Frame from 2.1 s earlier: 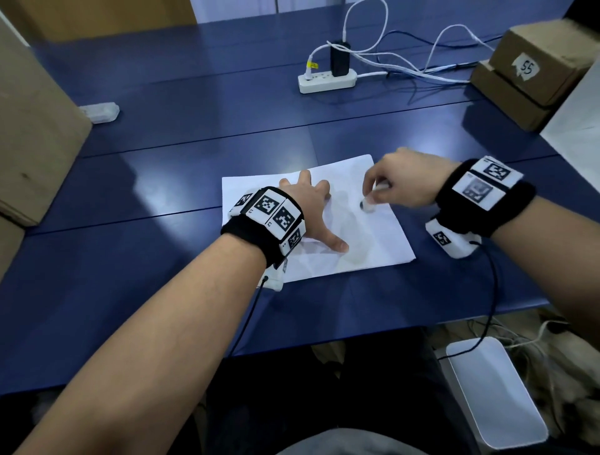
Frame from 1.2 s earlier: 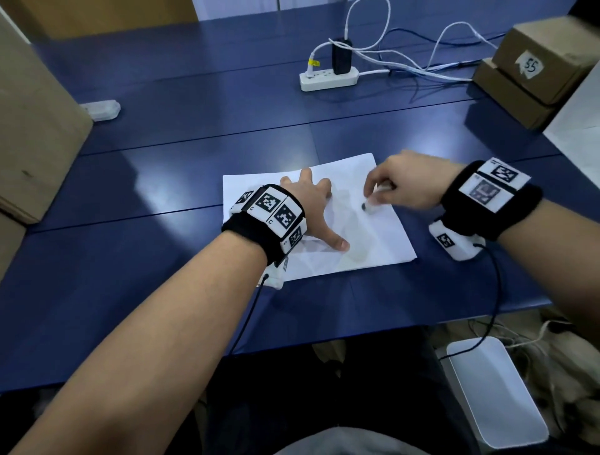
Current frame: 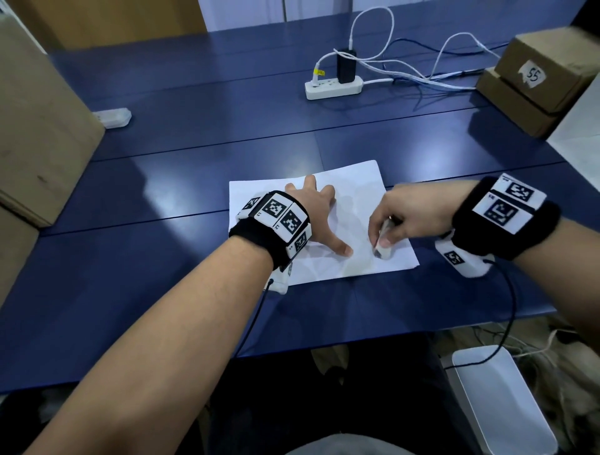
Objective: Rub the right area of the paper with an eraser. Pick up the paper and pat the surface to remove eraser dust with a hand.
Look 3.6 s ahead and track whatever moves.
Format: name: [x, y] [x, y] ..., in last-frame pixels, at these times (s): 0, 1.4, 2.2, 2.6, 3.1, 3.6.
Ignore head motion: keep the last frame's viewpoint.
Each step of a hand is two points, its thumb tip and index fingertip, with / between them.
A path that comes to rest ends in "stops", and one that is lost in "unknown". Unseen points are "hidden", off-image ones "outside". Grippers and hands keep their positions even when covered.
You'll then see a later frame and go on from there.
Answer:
white sheet of paper: [326, 226] [326, 226] [326, 226] [326, 226] [313, 226] [328, 234]
small white eraser: [384, 244] [375, 207] [437, 190] [444, 199] stops
left hand: [352, 257]/[327, 208] [349, 255]/[325, 205] [337, 225]/[304, 185] [215, 221]/[211, 231] [263, 234]/[241, 227] [266, 237]/[232, 241]
right hand: [379, 241]/[373, 243] [376, 204]/[369, 207] [447, 198]/[445, 194] [448, 188]/[453, 196] [368, 205]/[376, 199] [385, 217]/[388, 212]

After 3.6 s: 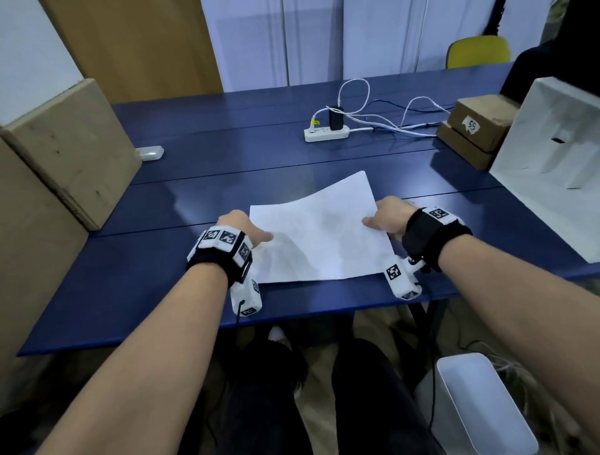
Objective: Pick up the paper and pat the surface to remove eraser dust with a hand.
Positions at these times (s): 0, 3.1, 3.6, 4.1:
white sheet of paper: [321, 235] [446, 376] [449, 381] [453, 387]
left hand: [273, 236]/[246, 237] [416, 370]/[407, 368] unknown

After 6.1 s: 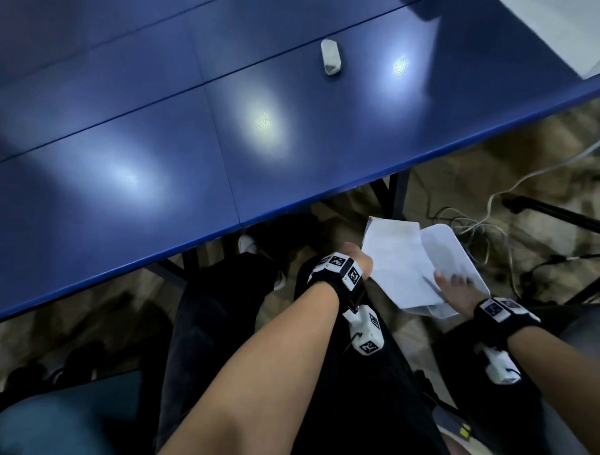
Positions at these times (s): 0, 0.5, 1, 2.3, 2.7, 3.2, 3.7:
white sheet of paper: [398, 261] [412, 265] [424, 268] [399, 261] [398, 257] [384, 253] [252, 182]
left hand: [367, 264]/[360, 266] [368, 266]/[360, 268] [377, 269]/[368, 274] [367, 259]/[356, 259] [362, 259]/[359, 260] [329, 249]/[323, 253] [126, 197]/[139, 205]
right hand: [427, 267]/[444, 275] [425, 275]/[429, 285] [396, 256]/[392, 237] [412, 278]/[409, 277] [392, 253]/[384, 238] [426, 247]/[425, 255] [356, 175]/[374, 199]

